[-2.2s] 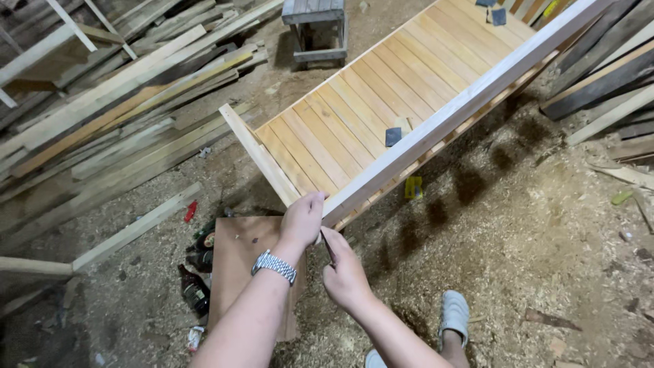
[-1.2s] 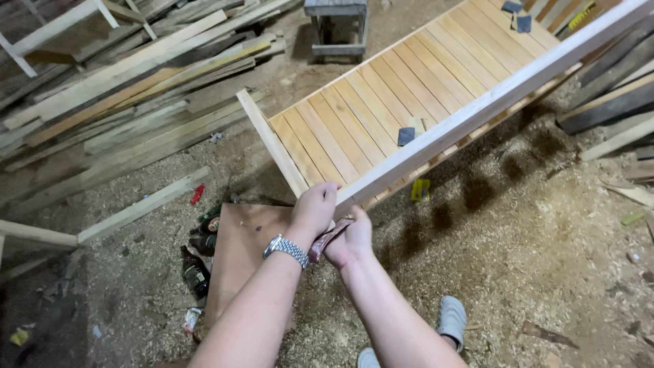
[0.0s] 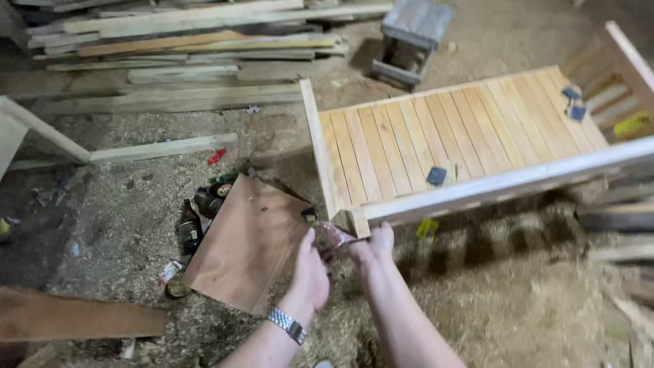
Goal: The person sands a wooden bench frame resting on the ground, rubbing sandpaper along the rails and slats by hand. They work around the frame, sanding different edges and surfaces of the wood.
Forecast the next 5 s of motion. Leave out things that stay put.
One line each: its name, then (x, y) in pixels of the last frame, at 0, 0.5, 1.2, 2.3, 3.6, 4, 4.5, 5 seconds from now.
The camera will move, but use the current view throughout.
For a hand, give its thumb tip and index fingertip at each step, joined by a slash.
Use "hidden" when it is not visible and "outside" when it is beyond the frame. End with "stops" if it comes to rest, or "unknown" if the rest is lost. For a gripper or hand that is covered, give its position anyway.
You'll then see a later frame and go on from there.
folded sandpaper sheet, maroon with pale printed backing: (339, 236) (343, 263) (346, 229) (341, 215) (359, 234) (362, 224) (355, 223) (362, 246)
left hand: (311, 231)/(327, 233) (335, 240)/(348, 243) (370, 240)/(340, 207) (366, 232)/(357, 212) (372, 252)/(361, 209) (382, 250)/(367, 205) (374, 246)/(353, 199) (372, 264)/(359, 225)
right hand: (382, 214)/(365, 202) (366, 251)/(350, 254) (373, 216)/(369, 191) (376, 215)/(364, 202) (392, 226)/(392, 225) (399, 225)/(389, 220) (401, 226)/(385, 218) (394, 226)/(373, 211)

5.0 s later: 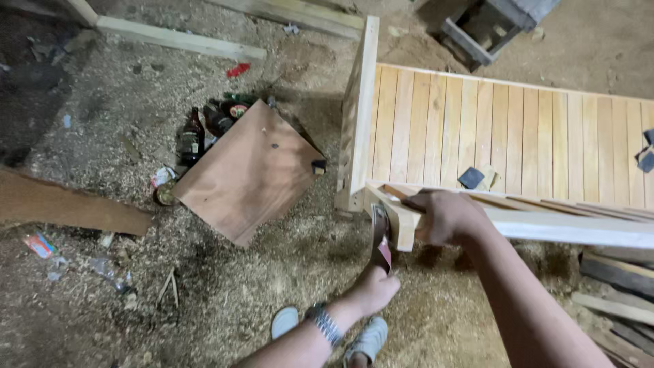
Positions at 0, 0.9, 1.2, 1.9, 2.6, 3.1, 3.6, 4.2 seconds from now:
folded sandpaper sheet, maroon with pale printed backing: (381, 237) (365, 223) (366, 213) (371, 205) (384, 226) (388, 214) (384, 219) (332, 250)
left hand: (387, 261)/(385, 213) (365, 251)/(370, 217) (386, 235)/(385, 203) (387, 234)/(389, 192) (394, 269)/(395, 271) (396, 259)/(390, 239) (386, 252)/(403, 197) (334, 278)/(325, 252)
right hand: (427, 232)/(407, 204) (419, 237)/(402, 212) (426, 231)/(407, 218) (423, 233)/(401, 212) (421, 234)/(403, 206) (429, 229)/(419, 223) (414, 218)/(402, 203) (399, 216)/(418, 172)

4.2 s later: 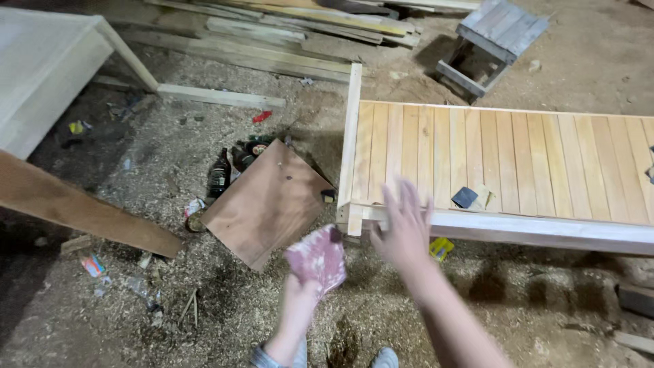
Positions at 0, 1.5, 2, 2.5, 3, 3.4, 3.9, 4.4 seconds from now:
folded sandpaper sheet, maroon with pale printed backing: (317, 259) (378, 221) (435, 256) (472, 230) (451, 229) (453, 224) (544, 235) (611, 242)
left hand: (317, 283)/(312, 261) (361, 194)/(381, 203) (375, 206)/(381, 209) (365, 205)/(365, 208) (375, 198)/(365, 205) (421, 201)/(409, 212) (433, 212)/(412, 216) (437, 221)/(421, 218)
right hand: (373, 226)/(386, 185) (348, 230)/(370, 201) (415, 270)/(430, 248) (483, 250)/(465, 205) (464, 253)/(445, 210) (433, 243)/(440, 207) (528, 250)/(537, 214) (592, 239)/(605, 210)

